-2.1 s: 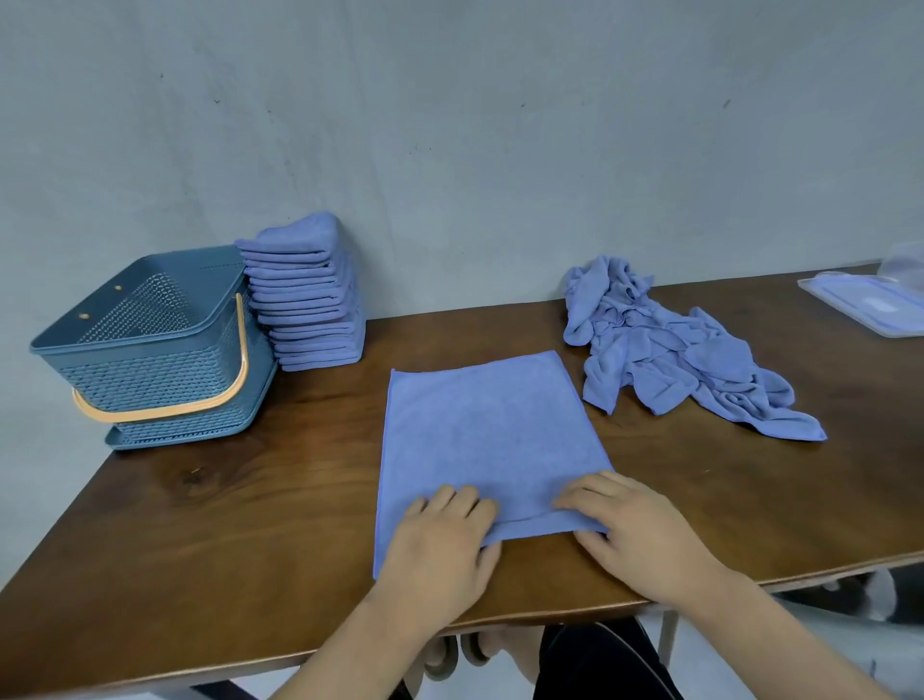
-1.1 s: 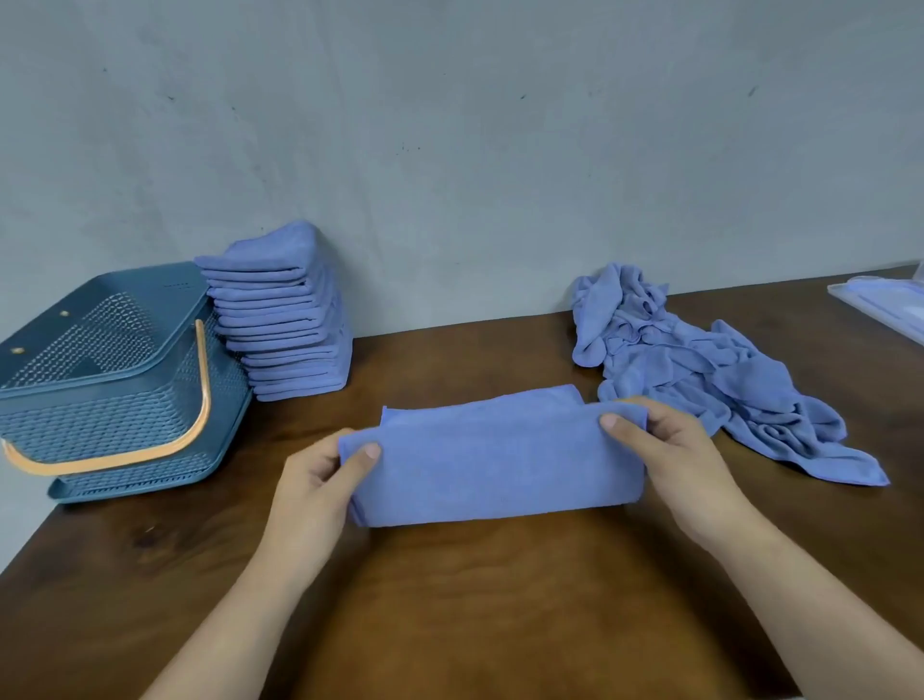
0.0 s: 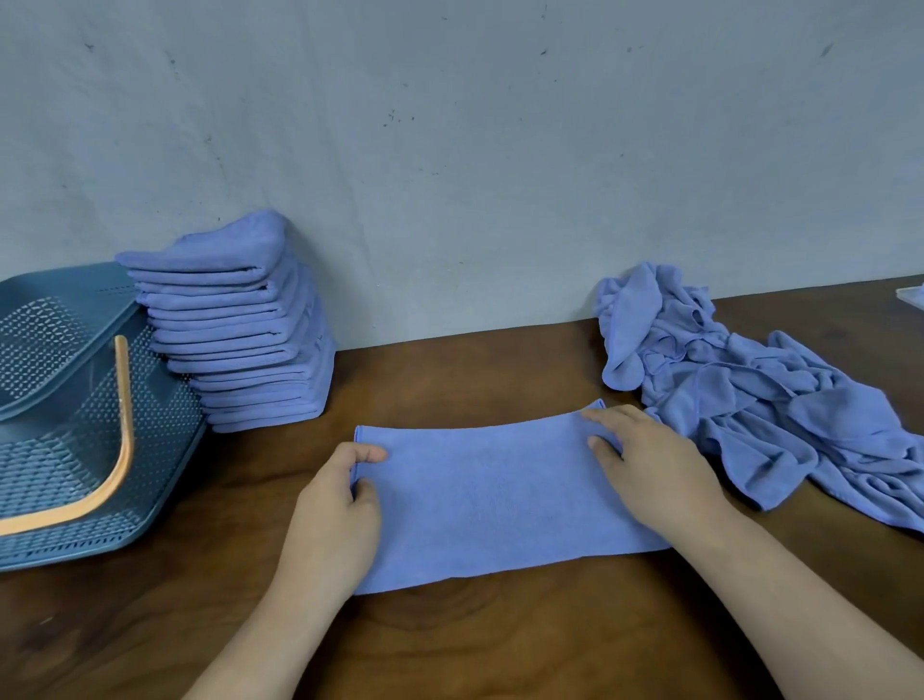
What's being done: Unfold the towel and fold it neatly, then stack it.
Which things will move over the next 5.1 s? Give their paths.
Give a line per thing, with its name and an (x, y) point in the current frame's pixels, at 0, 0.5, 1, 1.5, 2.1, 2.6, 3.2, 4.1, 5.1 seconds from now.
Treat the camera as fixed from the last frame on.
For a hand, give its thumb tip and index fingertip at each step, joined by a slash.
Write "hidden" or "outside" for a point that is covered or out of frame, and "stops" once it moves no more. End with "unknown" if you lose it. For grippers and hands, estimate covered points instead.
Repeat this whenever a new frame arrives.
blue microfiber towel: (498, 498) (490, 496) (494, 505) (518, 505) (509, 531) (501, 527) (520, 524) (438, 558) (431, 548)
left hand: (359, 480)/(386, 454) (487, 531)/(464, 454) (415, 561)/(413, 473) (534, 532)/(514, 446) (483, 512)/(457, 452) (421, 492)/(406, 441) (517, 577)/(508, 487) (330, 471)/(350, 461) (370, 491)/(349, 439)
right hand: (601, 435)/(581, 407) (510, 514)/(503, 442) (566, 546)/(545, 434) (579, 454)/(558, 429) (576, 461)/(585, 428) (595, 453)/(569, 431) (600, 532)/(575, 431) (421, 527)/(404, 453) (446, 534)/(424, 482)

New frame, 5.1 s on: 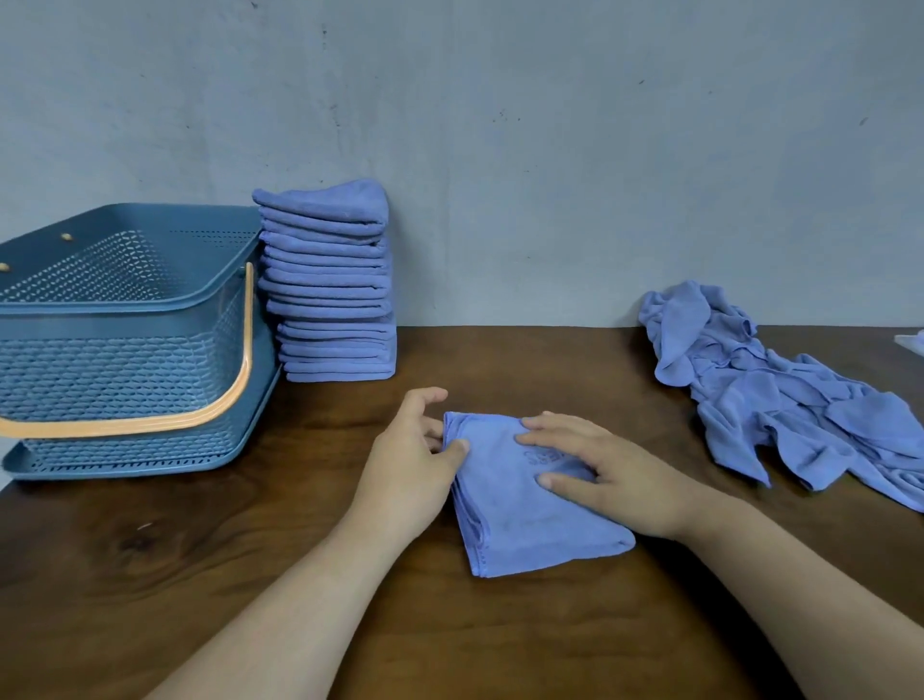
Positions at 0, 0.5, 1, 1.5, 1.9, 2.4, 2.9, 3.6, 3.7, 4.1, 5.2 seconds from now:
blue microfiber towel: (523, 495) (536, 493) (541, 496) (548, 450) (535, 451) (481, 383) (288, 148) (318, 179) (321, 180) stops
left hand: (464, 440)/(445, 391) (546, 504)/(518, 426) (509, 468)/(479, 411) (497, 398)/(462, 391) (473, 401)/(478, 401) (379, 347)/(400, 359) (293, 350)/(333, 353) (345, 354)/(378, 366) (350, 357)/(381, 368) (383, 366)/(403, 375) (494, 440)/(508, 429)
right hand: (541, 481)/(518, 435) (540, 541)/(514, 435) (551, 445)/(575, 451) (575, 401)/(578, 377) (571, 409)/(561, 396) (519, 348)/(500, 310) (306, 73)/(261, 25) (361, 188)/(355, 189) (361, 189)/(354, 190) (418, 226)/(409, 206) (604, 397)/(607, 369)

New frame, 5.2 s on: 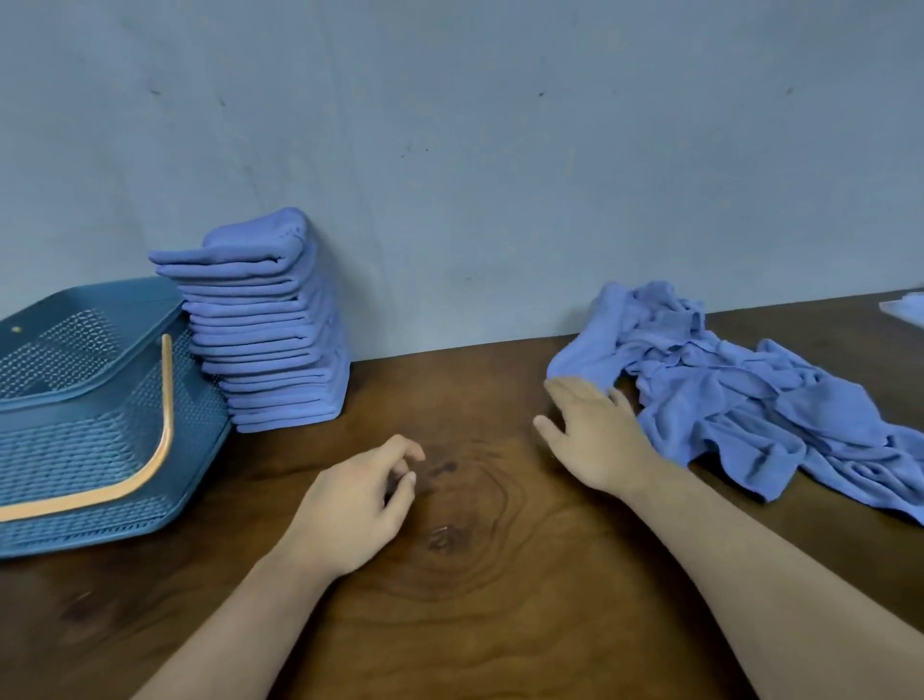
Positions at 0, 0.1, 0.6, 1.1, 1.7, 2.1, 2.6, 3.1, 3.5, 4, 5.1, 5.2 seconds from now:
blue microfiber towel: (603, 339) (597, 357) (558, 391) (479, 483) (464, 503) (447, 542) (460, 563) (462, 564) (456, 562) (456, 554) (450, 540) (446, 546)
left hand: (414, 476)/(426, 464) (412, 476)/(424, 462) (441, 502)/(468, 475) (413, 458)/(427, 498) (371, 508)/(386, 497) (367, 521)/(420, 480) (404, 511)/(348, 553) (400, 458)/(401, 490) (403, 478)/(401, 449) (373, 459)/(371, 443) (374, 480)/(393, 473) (359, 490)/(385, 478)
right hand: (537, 416)/(545, 384) (507, 450)/(503, 411) (534, 433)/(509, 411) (480, 501)/(457, 461) (486, 473)/(497, 421) (465, 548)/(439, 485) (549, 423)/(544, 414) (532, 435)/(530, 401) (523, 449)/(527, 435) (565, 455)/(533, 424) (522, 430)/(528, 404) (510, 437)/(510, 413)

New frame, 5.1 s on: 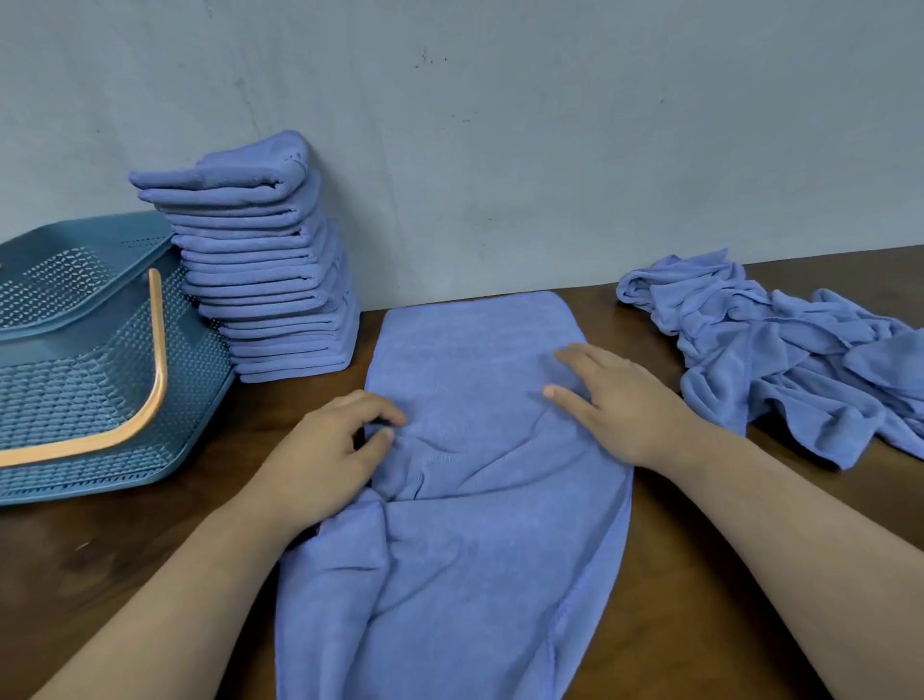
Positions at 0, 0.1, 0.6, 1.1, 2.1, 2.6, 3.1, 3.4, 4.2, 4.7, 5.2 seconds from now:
blue microfiber towel: (469, 498) (466, 505) (460, 516) (462, 441) (506, 431) (504, 461) (517, 525) (522, 525) (524, 521) (522, 517) (520, 507)
left hand: (388, 434)/(408, 426) (371, 444)/(399, 431) (379, 541)/(382, 522) (341, 411)/(331, 418) (347, 543)/(397, 472) (438, 447)/(436, 422) (464, 448)/(453, 477) (491, 510)/(482, 421) (355, 423)/(354, 443) (381, 434)/(383, 409) (372, 391)/(389, 380)
right hand: (551, 383)/(555, 356) (539, 390)/(537, 364) outside (533, 397)/(549, 407) (608, 404)/(602, 390) (548, 421)/(521, 393) (532, 447)/(527, 455) (522, 466)/(510, 431) (634, 387)/(631, 398) (607, 391)/(599, 373) (621, 364)/(594, 372)

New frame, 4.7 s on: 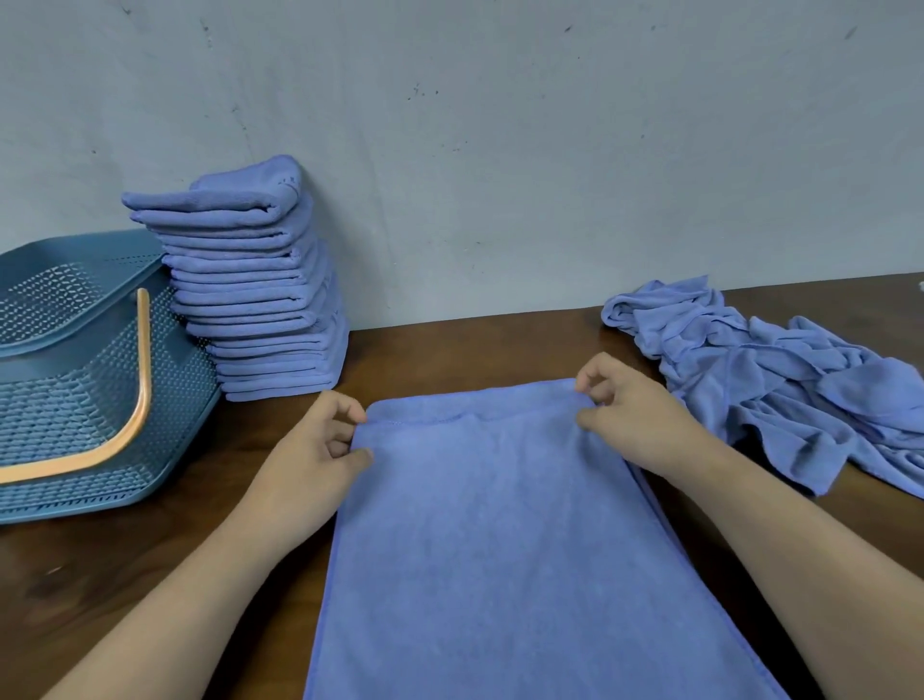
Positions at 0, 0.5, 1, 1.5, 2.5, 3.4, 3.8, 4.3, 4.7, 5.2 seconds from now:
left hand: (365, 455)/(368, 431) (357, 413)/(375, 402) (388, 454)/(392, 426) (397, 436)/(383, 398) (462, 460)/(439, 406) (387, 412)/(388, 392) (384, 398)/(394, 383) (459, 577)/(445, 490) (539, 680)/(533, 569) outside
right hand: (590, 415)/(582, 397) (603, 388)/(578, 396) (589, 391)/(565, 391) (577, 407)/(563, 385) (527, 442)/(539, 387) (557, 406)/(582, 375) (560, 404)/(579, 361) (572, 586)/(573, 486) (590, 665)/(566, 567) outside/(570, 686)

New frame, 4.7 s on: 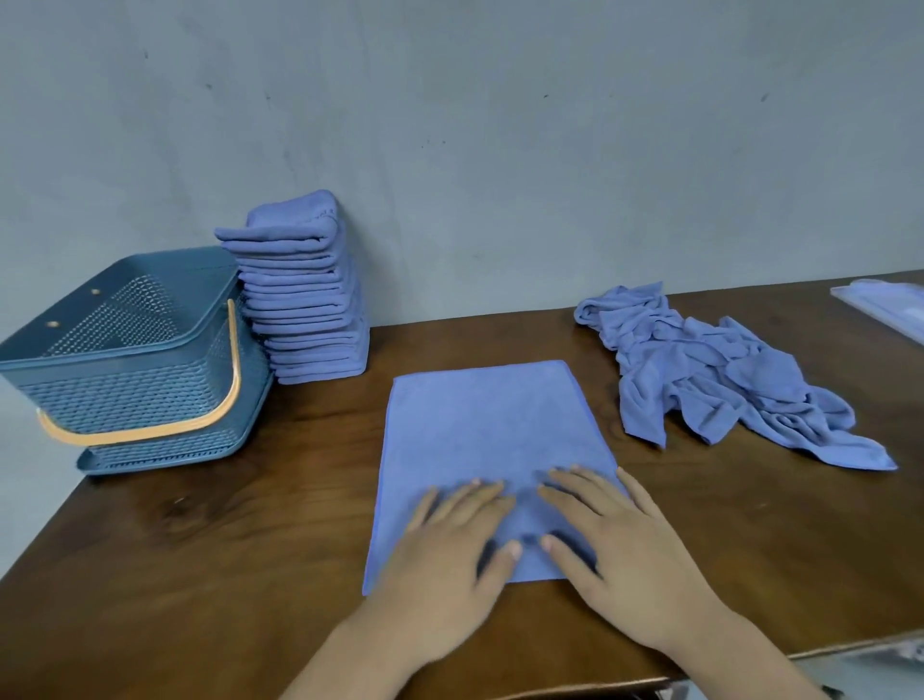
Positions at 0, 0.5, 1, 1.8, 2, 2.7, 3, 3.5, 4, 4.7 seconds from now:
blue microfiber towel: (494, 465) (496, 468) (495, 467) (503, 472) (502, 457) (494, 425) stops
left hand: (516, 541)/(514, 486) (514, 582)/(511, 584) (552, 582)/(534, 561) (380, 563)/(393, 551) (383, 499)/(391, 503) (403, 403)/(409, 381) (392, 407)/(407, 380) (410, 399)/(403, 364) (421, 410)/(407, 369) (462, 426)/(439, 382)
right hand: (547, 533)/(536, 486) (545, 562)/(536, 550) (549, 561)/(535, 553) (633, 519)/(612, 510) (632, 484)/(611, 475) (567, 391)/(557, 372) (579, 388)/(559, 370) (553, 397)/(553, 367) (549, 395)/(567, 363) (514, 421)/(532, 372)

